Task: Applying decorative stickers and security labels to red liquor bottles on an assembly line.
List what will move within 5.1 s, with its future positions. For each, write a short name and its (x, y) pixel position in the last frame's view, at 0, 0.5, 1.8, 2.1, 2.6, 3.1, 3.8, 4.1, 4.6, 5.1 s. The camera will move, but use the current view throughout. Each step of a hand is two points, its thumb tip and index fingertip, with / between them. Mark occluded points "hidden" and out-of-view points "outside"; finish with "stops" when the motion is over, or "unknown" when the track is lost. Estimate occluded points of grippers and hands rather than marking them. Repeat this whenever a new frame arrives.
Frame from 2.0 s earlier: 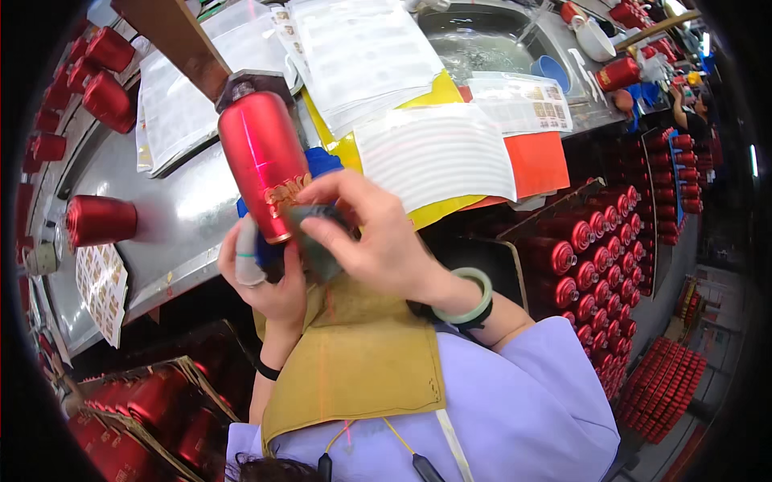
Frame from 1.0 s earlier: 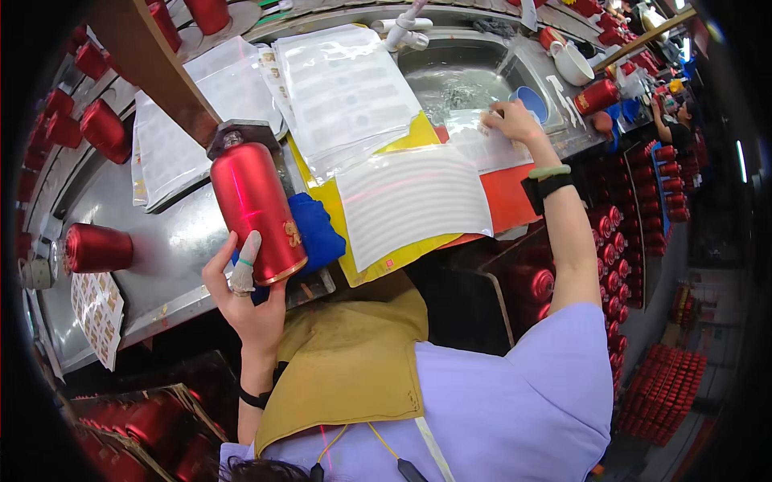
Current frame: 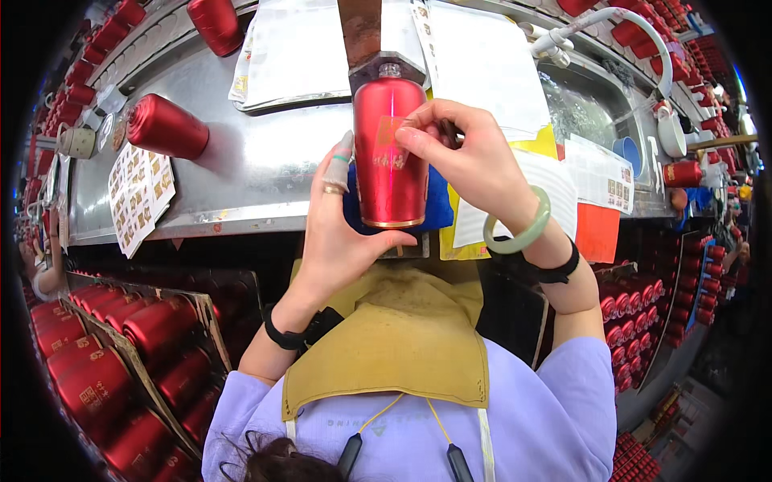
red liquor bottle: (391, 151) (391, 150) (392, 153) (392, 152) (374, 154) (382, 152) (392, 149) stops
dark flat squeegee: (448, 133) (452, 109) (448, 116) (448, 115) (433, 140) (439, 155) (421, 206) (413, 214) (417, 211) (466, 147)
left hand: (405, 224)/(347, 136) (399, 150)/(367, 108) (402, 160)/(367, 109) (402, 160)/(366, 108) (340, 144)/(352, 125) (353, 143)/(356, 118) (340, 131)/(348, 114) (340, 136)/(348, 120) (344, 135)/(351, 116) (333, 132)/(340, 115)
right hand: (406, 138)/(410, 136) (402, 106)/(421, 88) (391, 115)/(419, 99) (390, 117)/(419, 98) (422, 133)/(420, 114) (427, 150)/(431, 125) (418, 189)/(419, 168) (411, 198)/(412, 176) (413, 192)/(414, 172) (474, 129)/(466, 113)

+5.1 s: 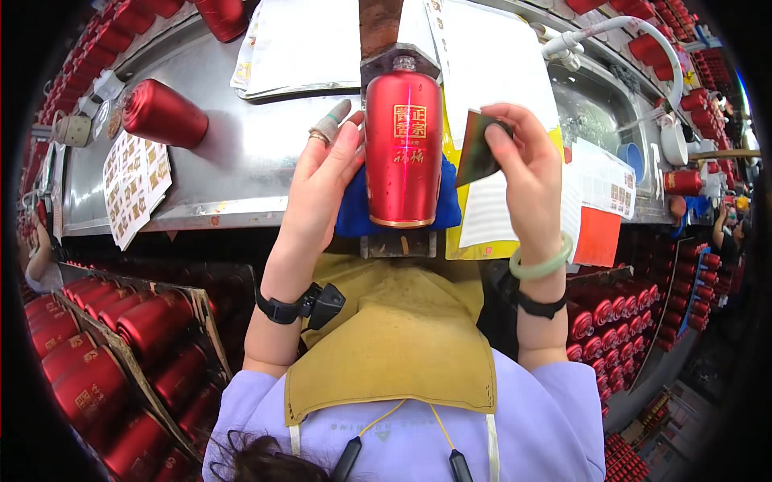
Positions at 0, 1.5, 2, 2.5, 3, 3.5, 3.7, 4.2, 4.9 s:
dark flat squeegee: (480, 147) (385, 77) (460, 85) (430, 108) (400, 133) (462, 45) (479, 93) (484, 115) (504, 117)
left hand: (343, 124)/(349, 107) (412, 155)/(373, 105) (407, 124)/(376, 73) (320, 75)/(348, 72) (307, 102)/(352, 105) (387, 123)/(371, 86) (400, 124)/(372, 76) (401, 115)/(379, 76) (322, 96)/(358, 108)
right hand: (489, 129)/(482, 112) (416, 79)/(379, 55) (474, 93)/(465, 75) (398, 223)/(370, 214) (417, 131)/(403, 118) (467, 40)/(466, 22) (487, 84)/(490, 67) (493, 106)/(496, 89) (438, 89)/(431, 78)

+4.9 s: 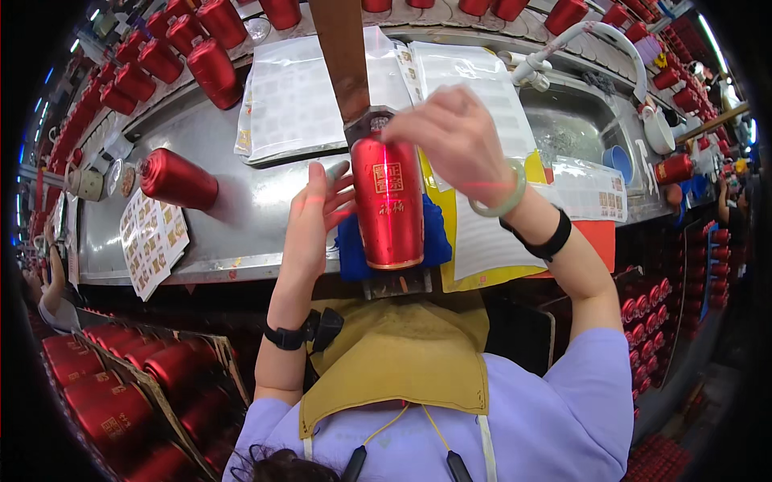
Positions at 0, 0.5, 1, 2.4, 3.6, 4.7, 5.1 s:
red liquor bottle: (388, 200) (387, 234) (530, 287) (669, 177) stops
red liquor bottle: (179, 181) (179, 181) (179, 181) (182, 181) (380, 217) (385, 202) (383, 204)
dark flat squeegee: (468, 157) (481, 156) (569, 300) hidden hidden hidden hidden
left hand: (312, 160)/(347, 164) (373, 210)/(377, 181) (477, 313)/(492, 211) (158, 197)/(125, 205) (342, 170)/(380, 175) (349, 237)/(348, 217) (348, 238)/(348, 218)
right hand: (409, 142)/(400, 134) (449, 165)/(476, 137) (561, 293)/(559, 285) (680, 171)/(690, 170) (385, 285)/(411, 190) (378, 37)/(374, 23) (370, 47)/(373, 44)

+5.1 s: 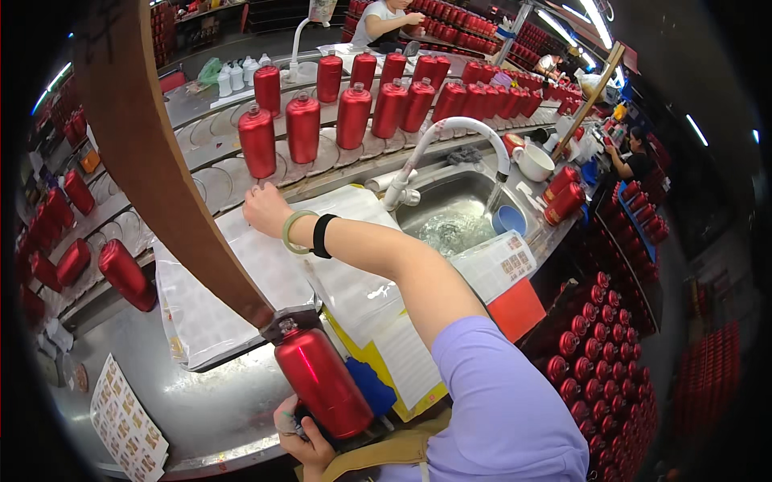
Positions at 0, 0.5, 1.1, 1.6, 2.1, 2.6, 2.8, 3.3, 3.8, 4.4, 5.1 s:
translucent white cover sheet: (229, 289) (217, 302) (215, 285) (207, 289) (211, 301) (188, 307) (189, 301) (190, 308) (205, 283) (193, 256) (462, 236)
left hand: (306, 415)/(298, 397) (301, 415)/(294, 397) (205, 337)/(199, 317) (239, 256)/(234, 259) (248, 282)/(239, 280) (237, 301)/(226, 285) (233, 299)/(222, 283) (208, 316)/(198, 300) (187, 300)/(180, 271) (154, 261)/(162, 247) (193, 369)/(195, 345)
right hand: (254, 216)/(256, 211) (253, 227)/(257, 225) (248, 241)/(261, 225) (243, 239)/(258, 225) (265, 225)/(260, 212) (266, 276)/(259, 262) (265, 266)/(262, 258) (312, 217)/(309, 218) (414, 218)/(413, 205) (250, 222)/(244, 219) (543, 237)/(535, 220)

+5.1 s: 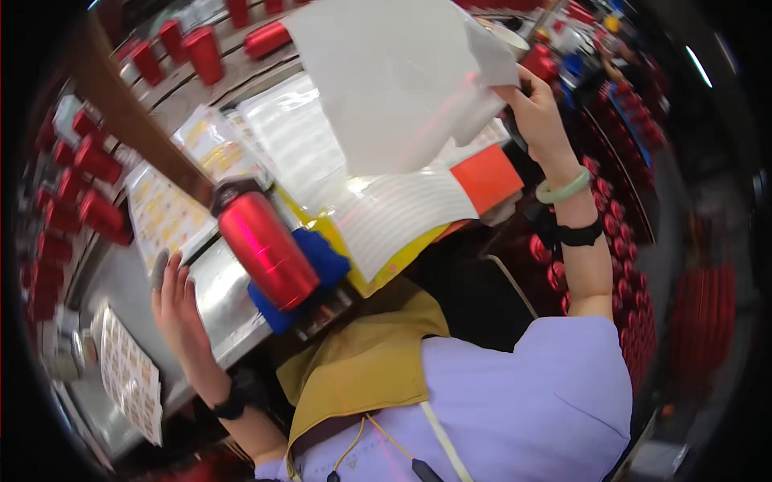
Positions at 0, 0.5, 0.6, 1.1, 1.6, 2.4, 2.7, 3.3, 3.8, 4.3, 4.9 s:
dark flat squeegee: hidden hidden hidden hidden hidden hidden (334, 131) (296, 164) (275, 200) (284, 195) (282, 194)
gold large-character decal: hidden hidden hidden hidden hidden hidden (294, 169) (265, 205) (267, 245) stops
translucent white cover sheet: (392, 78) (589, 145) (573, 146) hidden hidden hidden hidden hidden hidden hidden hidden
left hand: (162, 275)/(165, 254) (177, 268)/(179, 248) (178, 273)/(178, 252) (183, 303)/(178, 289) (206, 276)/(201, 263) (276, 310)/(220, 264) (318, 297)/(244, 250) (307, 294)/(238, 250) (306, 282)/(230, 242) (283, 251)/(236, 230) (281, 252)/(237, 231)
right hand: (493, 81)/(483, 67) (607, 166)/(610, 159) (590, 165)/(593, 159) (506, 196)/(509, 199) (399, 120)/(401, 123) (374, 80)/(371, 75) (305, 147)/(299, 141) (267, 183)/(258, 175) (256, 223)/(248, 214) (260, 216)/(250, 205) (256, 216)/(246, 204)

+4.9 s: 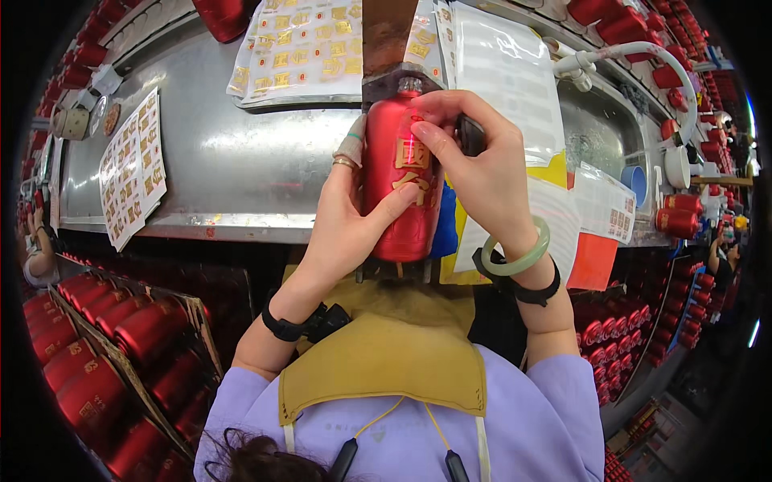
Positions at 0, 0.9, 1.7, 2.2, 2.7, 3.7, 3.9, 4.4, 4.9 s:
dark flat squeegee: (469, 135) (470, 135) (483, 148) (470, 163) (471, 163) (471, 158) (475, 138) (470, 119) (469, 115)
left hand: (416, 188)/(375, 120) (414, 191)/(371, 121) (397, 165)/(368, 113) (398, 151)/(371, 110) (398, 150)/(371, 109) (398, 146)/(374, 100) (397, 142)/(376, 100) (412, 155)/(374, 101) (413, 159)/(376, 101)
right hand: (421, 131)/(420, 108) (421, 129)/(422, 108) (440, 129)/(441, 104) (414, 156)/(435, 110) (414, 160)/(436, 110) (417, 143)/(436, 110) (419, 121)/(429, 113) (410, 111)/(426, 114) (410, 112)/(428, 119)

